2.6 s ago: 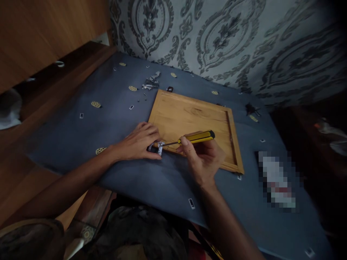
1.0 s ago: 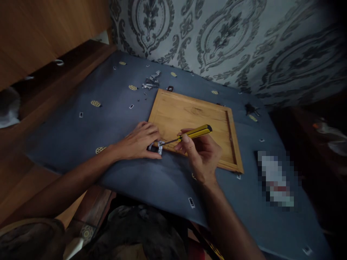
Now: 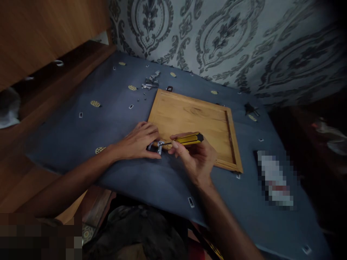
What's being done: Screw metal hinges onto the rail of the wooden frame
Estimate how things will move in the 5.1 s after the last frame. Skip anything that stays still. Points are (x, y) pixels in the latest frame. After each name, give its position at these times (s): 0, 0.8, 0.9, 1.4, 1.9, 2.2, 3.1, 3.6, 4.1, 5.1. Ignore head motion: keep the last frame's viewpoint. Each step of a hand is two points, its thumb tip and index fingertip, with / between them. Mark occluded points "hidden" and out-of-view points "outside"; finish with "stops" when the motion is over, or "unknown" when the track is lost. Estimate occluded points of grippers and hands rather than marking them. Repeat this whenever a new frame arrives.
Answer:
yellow and black screwdriver: (184, 141) (184, 141) (186, 140) (189, 139) (185, 139) (185, 137) (193, 139) (188, 140) stops
right hand: (170, 140)/(173, 140) (169, 141)/(173, 144) (175, 138)/(178, 141) (178, 136)/(179, 139) (172, 138)/(176, 139) (174, 139)/(174, 135) (181, 136)/(184, 140) (175, 137)/(179, 140) (173, 139)/(175, 141) (177, 138)/(177, 138)

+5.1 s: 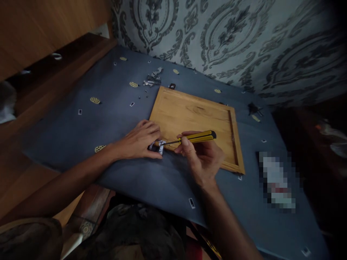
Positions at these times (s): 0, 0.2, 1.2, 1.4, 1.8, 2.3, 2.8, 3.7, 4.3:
right hand: (180, 138)/(180, 137) (179, 138)/(179, 137) (186, 133)/(187, 138) (181, 134)/(184, 139) (177, 136)/(180, 139) (177, 137)/(179, 136) (177, 136)/(183, 137) (185, 135)/(188, 137) (181, 136)/(185, 138)

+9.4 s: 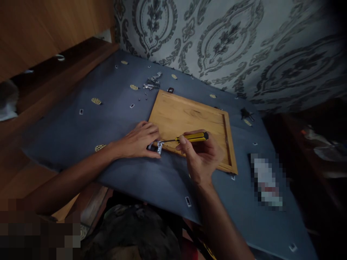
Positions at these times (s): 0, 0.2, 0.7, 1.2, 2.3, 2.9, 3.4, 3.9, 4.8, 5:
right hand: (178, 136)/(182, 137) (176, 138)/(181, 139) (177, 139)/(180, 132) (174, 137)/(187, 142) (176, 137)/(185, 137) (176, 137)/(184, 139) (176, 138)/(180, 135) (183, 136)/(189, 139) (177, 138)/(178, 138) (175, 137)/(181, 138)

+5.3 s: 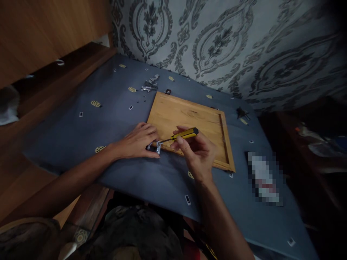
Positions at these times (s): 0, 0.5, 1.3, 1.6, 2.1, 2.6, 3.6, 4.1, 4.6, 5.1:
right hand: (174, 136)/(177, 133) (179, 137)/(183, 137) (173, 137)/(177, 136) (170, 141)/(171, 138) (164, 130)/(175, 131) (168, 134)/(172, 136) (174, 133)/(176, 131) (169, 134)/(171, 131) (166, 133)/(180, 140) (176, 130)/(181, 134)

